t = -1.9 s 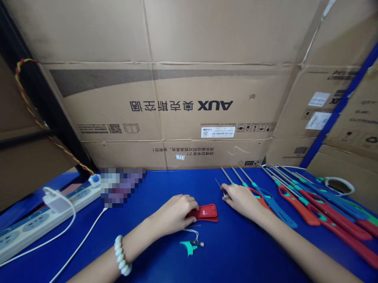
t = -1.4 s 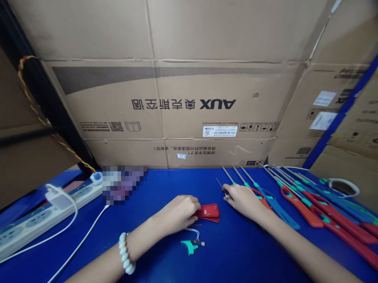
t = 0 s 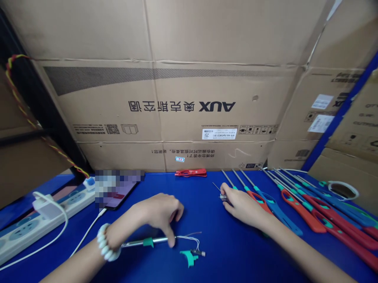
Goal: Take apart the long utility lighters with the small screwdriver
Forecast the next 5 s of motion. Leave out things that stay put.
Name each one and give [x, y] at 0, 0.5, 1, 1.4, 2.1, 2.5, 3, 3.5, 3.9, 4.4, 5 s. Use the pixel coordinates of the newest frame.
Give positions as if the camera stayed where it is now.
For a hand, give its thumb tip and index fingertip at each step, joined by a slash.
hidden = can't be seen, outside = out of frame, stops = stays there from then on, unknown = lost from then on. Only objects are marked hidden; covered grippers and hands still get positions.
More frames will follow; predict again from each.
small screwdriver: [223, 194] [219, 192] [216, 189] [213, 187] [224, 196] stops
metal lighter nozzle tube with wires: [158, 240] [177, 197] [179, 179] [179, 180] [174, 181] stops
green plastic trigger piece: [189, 257] [189, 257] [189, 257] [189, 257] [189, 208] [186, 182] stops
clear lighter fuel tank: [224, 197] [214, 198] [204, 180] stops
blue utility lighter: [278, 211] [278, 211] [278, 211] [278, 211] [278, 211] [278, 211] [278, 211] [276, 200] [216, 223] [199, 211] [199, 218]
left hand: [173, 245]/[177, 222] [171, 197]/[175, 198] [178, 178]/[179, 182] [177, 179]/[180, 180] [186, 206]/[193, 210] [180, 180]/[190, 178] [179, 204]/[187, 203] [179, 205]/[188, 204] [193, 217]/[199, 209] [187, 211]/[181, 209] [188, 214]/[180, 210]
right hand: [227, 202]/[223, 199] [215, 200]/[213, 200] [205, 181]/[203, 181] [206, 186]/[205, 188] [232, 183]/[232, 187] [245, 181]/[244, 186] [258, 184]/[261, 187] [259, 182]/[258, 183] [211, 219]/[209, 217] [216, 219]/[204, 211] [215, 231]/[200, 215]

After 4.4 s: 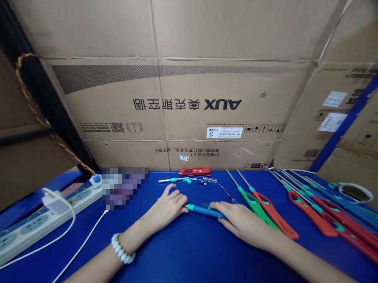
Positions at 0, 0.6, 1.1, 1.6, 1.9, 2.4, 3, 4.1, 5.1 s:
small screwdriver: [229, 195] [229, 195] [229, 195] [230, 195] [234, 194] [234, 198] [232, 202] [230, 200] [230, 204]
blue utility lighter: [204, 211] [204, 217] [208, 209] [196, 219] stops
left hand: [191, 210]/[185, 208] [193, 213]/[184, 209] [189, 213]/[183, 198] [195, 219]/[206, 216] [200, 224]/[206, 217] [201, 225]/[203, 216] stops
right hand: [221, 219]/[208, 210] [220, 231]/[205, 214] [224, 222]/[212, 203] [227, 202]/[231, 200] [238, 193]/[240, 196] [233, 192]/[233, 193] [231, 198]/[231, 200] [228, 202]/[226, 194] [228, 201]/[232, 201]

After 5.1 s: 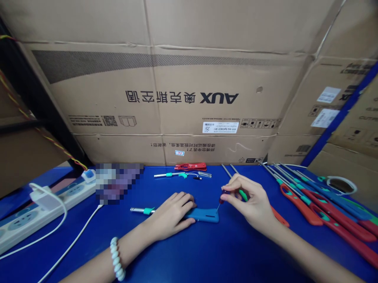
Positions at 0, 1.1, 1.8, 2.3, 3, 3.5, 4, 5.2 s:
right hand: [221, 194]/[226, 194] [229, 177]/[234, 185] [227, 181]/[223, 190] [225, 183]/[229, 186] [230, 179]/[222, 186] [224, 188]/[222, 190] [224, 189]/[227, 190] [223, 192]/[227, 190]

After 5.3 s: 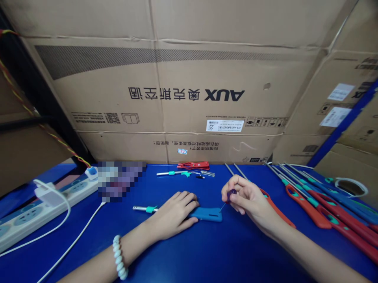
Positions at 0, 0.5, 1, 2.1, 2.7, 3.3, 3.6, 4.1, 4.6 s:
small screwdriver: [227, 200] [227, 197] [227, 199] [228, 197] [229, 196] [229, 195] [227, 194] [231, 190] [232, 185]
right hand: [228, 193]/[230, 192] [231, 186]/[229, 190] [231, 188]/[231, 191] [232, 184]/[229, 189] [235, 179]/[228, 186] [232, 184]/[233, 184] [230, 183]/[226, 185] [235, 179]/[227, 184] [234, 182]/[228, 185]

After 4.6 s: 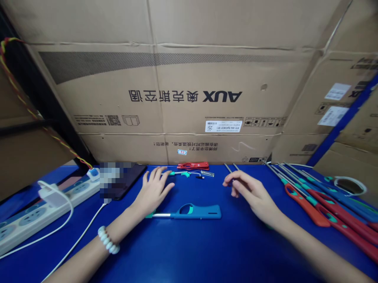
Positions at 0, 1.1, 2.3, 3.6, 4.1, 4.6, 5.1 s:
small screwdriver: [231, 185] [223, 191] stops
blue utility lighter: [191, 212] [193, 212] [193, 215] [197, 219] stops
left hand: [172, 182]/[171, 174] [197, 218]/[203, 206] [195, 220]/[210, 210] [196, 224]/[212, 213] stops
right hand: [232, 181]/[226, 184] [218, 204]/[217, 211] [219, 202]/[220, 208] [222, 211]/[219, 212] [221, 209]/[219, 212] [221, 210]/[220, 217] [220, 209]/[218, 212]

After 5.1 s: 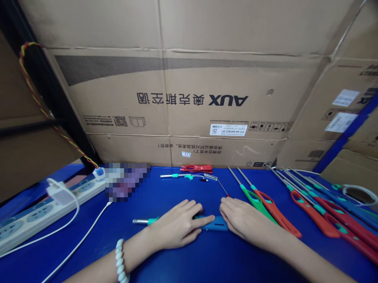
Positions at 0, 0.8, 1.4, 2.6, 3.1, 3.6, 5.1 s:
blue utility lighter: [201, 223] [200, 223] [196, 224] [201, 224] [200, 228] [200, 231] [195, 229]
left hand: [199, 228]/[216, 218] [198, 228]/[215, 217] [196, 218]/[191, 221] [192, 229]/[192, 232] [190, 241]/[190, 234] [189, 247]/[191, 234] [188, 202]/[189, 199]
right hand: [225, 214]/[222, 217] [222, 205]/[220, 208] [216, 228]/[216, 221] [214, 232]/[209, 221] [213, 235]/[210, 224] [214, 240]/[209, 227] [214, 240]/[213, 226]

